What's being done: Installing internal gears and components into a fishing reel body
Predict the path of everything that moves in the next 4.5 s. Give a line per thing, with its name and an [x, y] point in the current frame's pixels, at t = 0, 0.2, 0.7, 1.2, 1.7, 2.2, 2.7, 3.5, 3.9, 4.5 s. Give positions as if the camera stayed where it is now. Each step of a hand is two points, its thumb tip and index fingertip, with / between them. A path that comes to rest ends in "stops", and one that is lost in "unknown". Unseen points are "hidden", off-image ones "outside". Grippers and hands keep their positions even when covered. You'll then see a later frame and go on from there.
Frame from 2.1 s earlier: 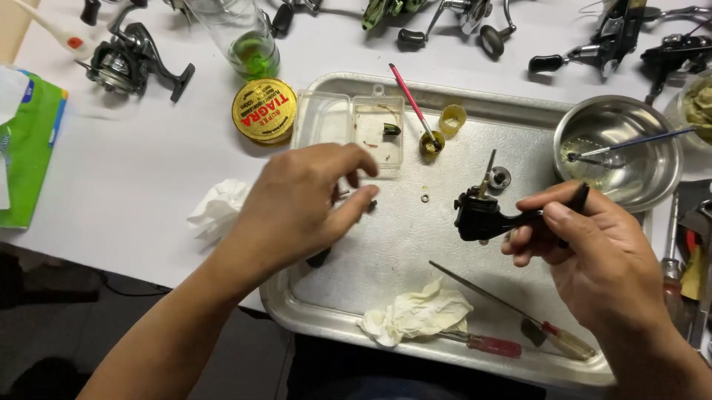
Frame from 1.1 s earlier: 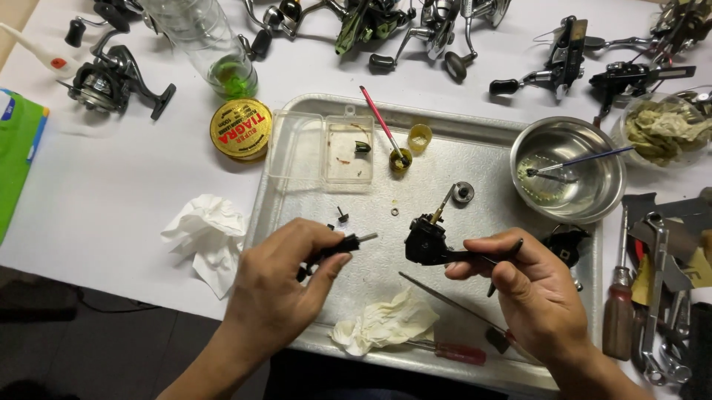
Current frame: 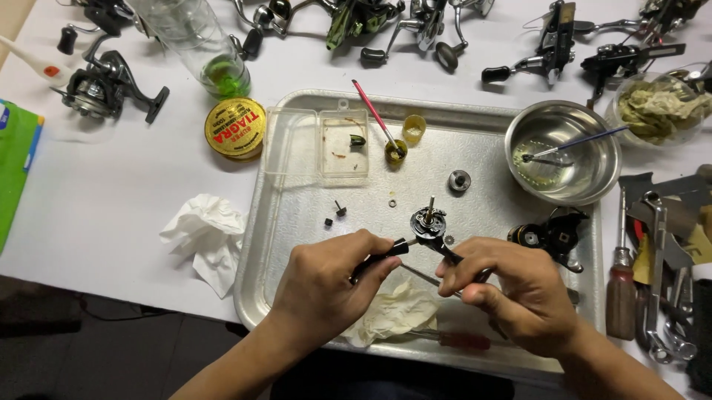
black fishing reel body with shaft: [429, 228] [435, 229] [440, 228] [437, 230] [433, 241] [448, 218] [455, 220] [438, 241] [482, 223] [470, 267]
black reel crank handle: [373, 260] [399, 250] [393, 251] [396, 247] [406, 254] [402, 252] [381, 251] [404, 269] [438, 271] [447, 313]
left hand: [397, 262]/[386, 252] [400, 259]/[393, 256] [402, 260]/[391, 255] [402, 257]/[392, 252] [396, 262]/[406, 259] [430, 304]/[415, 276] [362, 272]/[348, 251] [425, 296]/[402, 285] [457, 328]/[425, 317] [381, 250]/[410, 280]
right hand: [468, 291]/[449, 291] [467, 299]/[448, 298] [468, 304]/[448, 305] [465, 295]/[449, 308] [486, 275]/[469, 292] [487, 271]/[471, 279] [510, 264]/[490, 274] [487, 271]/[481, 292] [560, 251]/[539, 274] [595, 257]/[579, 288]

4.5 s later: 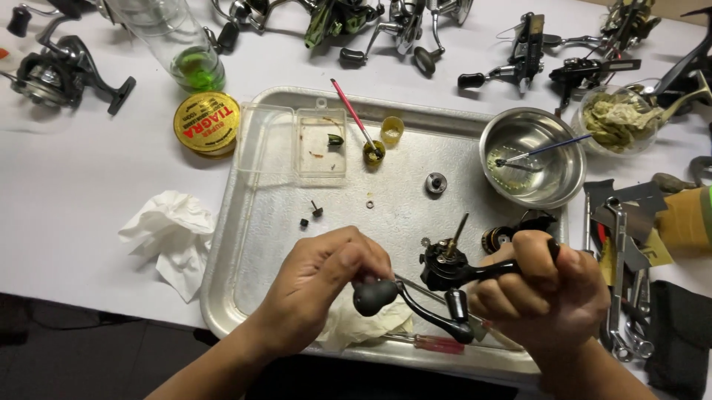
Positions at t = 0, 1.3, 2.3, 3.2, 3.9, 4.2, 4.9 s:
black fishing reel body with shaft: [446, 267] [434, 277] [437, 269] [441, 244] [433, 246] [427, 251] [440, 240]
black reel crank handle: [423, 312] [407, 324] [406, 316] [418, 304] [408, 285] [397, 286] [410, 306]
left hand: [357, 248]/[386, 279] [413, 283]/[405, 280] [415, 279]/[407, 271] [415, 332]/[417, 321] [385, 270]/[390, 278] [372, 252]/[383, 262] [426, 337]/[379, 353]
right hand: [565, 256]/[550, 287] [546, 275]/[534, 303] [552, 270]/[535, 300] [549, 252]/[529, 284] [533, 237]/[522, 275] [521, 248]/[511, 281] [541, 248]/[522, 281]

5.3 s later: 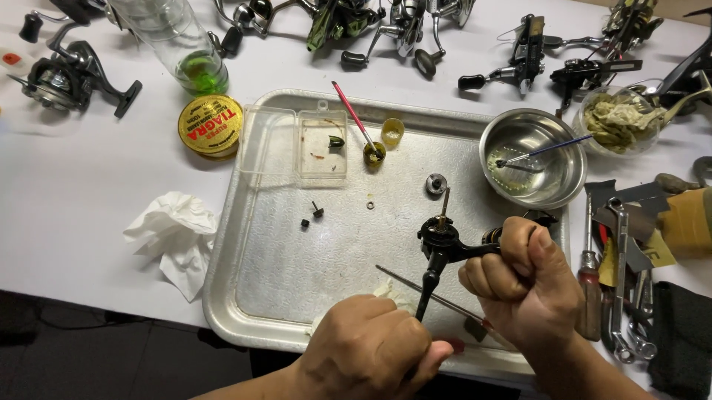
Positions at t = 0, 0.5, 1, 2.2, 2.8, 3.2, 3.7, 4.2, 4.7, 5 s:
black fishing reel body with shaft: [442, 239] [441, 237] [440, 238] [450, 229] [442, 231] [439, 233] [414, 268] [386, 244] [303, 90] [310, 84]
black reel crank handle: [423, 304] [424, 302] [392, 266] [398, 267] [313, 293] [313, 297] [298, 287] stops
left hand: [450, 347]/[405, 353] [459, 349]/[430, 352] [376, 233]/[355, 242] [356, 252]/[369, 268] [299, 288]/[300, 290] [316, 298]/[309, 288] [422, 294]/[417, 262] [401, 266]/[389, 245] [305, 104]/[293, 92] [301, 92]/[308, 86]
right hand: [542, 235]/[523, 272] [540, 249]/[519, 282] [536, 259]/[514, 288] [530, 253]/[517, 283] [533, 252]/[527, 282] [525, 244]/[525, 273] [504, 267]/[503, 289] [472, 270]/[425, 226] [447, 259]/[432, 260] [433, 252]/[417, 251]

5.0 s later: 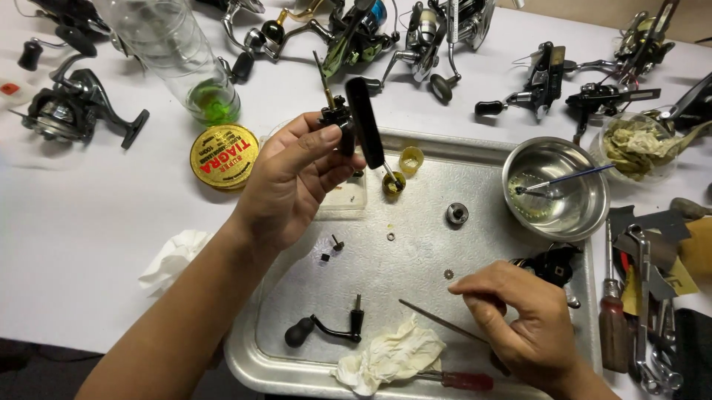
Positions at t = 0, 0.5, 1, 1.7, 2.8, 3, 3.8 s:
black fishing reel body with shaft: [343, 124] [324, 137] [358, 166] [425, 237] [424, 256] [421, 252] [418, 248]
small black cylindrical sleeve: [325, 257] [325, 257] [399, 246] [561, 222] [501, 269] [499, 259] [489, 252]
left hand: [336, 135]/[339, 125] [313, 144]/[322, 134] [356, 183]/[348, 155] [432, 261]/[418, 231] [427, 281]/[425, 245] [424, 276]/[422, 243] [423, 274]/[418, 240]
right hand: [470, 294]/[452, 292] [339, 254]/[338, 252] [325, 286]/[347, 291] [563, 231]/[569, 205] [497, 273]/[506, 250] [499, 266]/[503, 244] [494, 257]/[483, 245]

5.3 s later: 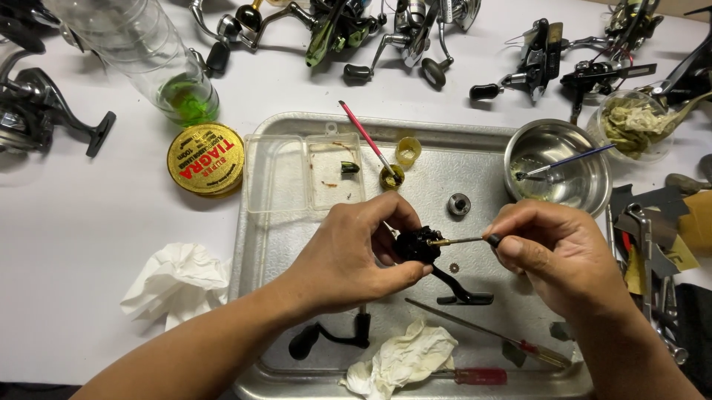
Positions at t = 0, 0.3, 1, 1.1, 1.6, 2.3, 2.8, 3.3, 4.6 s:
black fishing reel body with shaft: [418, 247] [418, 247] [420, 249] [419, 250] [417, 260] [396, 205] [351, 160] [362, 168] [403, 222]
small black cylindrical sleeve: [493, 240] [489, 240] [444, 244] [445, 245] [445, 256] hidden hidden hidden hidden
left hand: [430, 272]/[416, 241] [428, 271]/[416, 240] [430, 275]/[417, 243] [431, 277]/[418, 243] [428, 285]/[419, 255] [413, 224]/[385, 197] [364, 171]/[335, 162] [372, 179]/[339, 170] [414, 245]/[398, 213]
right hand: [501, 242]/[491, 239] [498, 241]/[485, 236] [470, 254]/[468, 231] [462, 257]/[467, 231] [452, 260]/[457, 244] [606, 188]/[560, 213] [550, 206]/[532, 211] [584, 217]/[582, 218] [568, 296]/[581, 225]

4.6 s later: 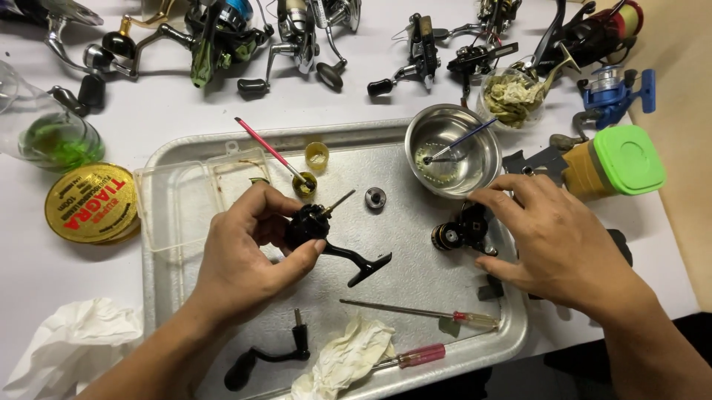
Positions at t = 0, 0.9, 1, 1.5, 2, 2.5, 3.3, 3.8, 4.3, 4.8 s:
black fishing reel body with shaft: [309, 228] [316, 236] [314, 235] [318, 244] [331, 273] [334, 269] [330, 257] stops
black reel rotor with bail wire: [475, 224] [481, 228] [495, 232] [531, 267] [435, 255] [391, 265] [363, 278] [360, 281] [354, 280] [360, 278]
left hand: [324, 247]/[303, 220] [331, 255]/[309, 228] [330, 255]/[308, 226] [332, 265]/[316, 235] [342, 298]/[331, 268] [340, 295]/[335, 258] [333, 279]/[327, 249] [329, 275]/[327, 246] stops
right hand: [482, 262]/[477, 196] [485, 260]/[492, 239] [496, 267]/[510, 242] [582, 266]/[478, 233] [461, 289]/[451, 198] [405, 311]/[441, 224] [365, 337]/[398, 267] [364, 332]/[388, 275] [362, 327]/[381, 270] [367, 335]/[388, 268]

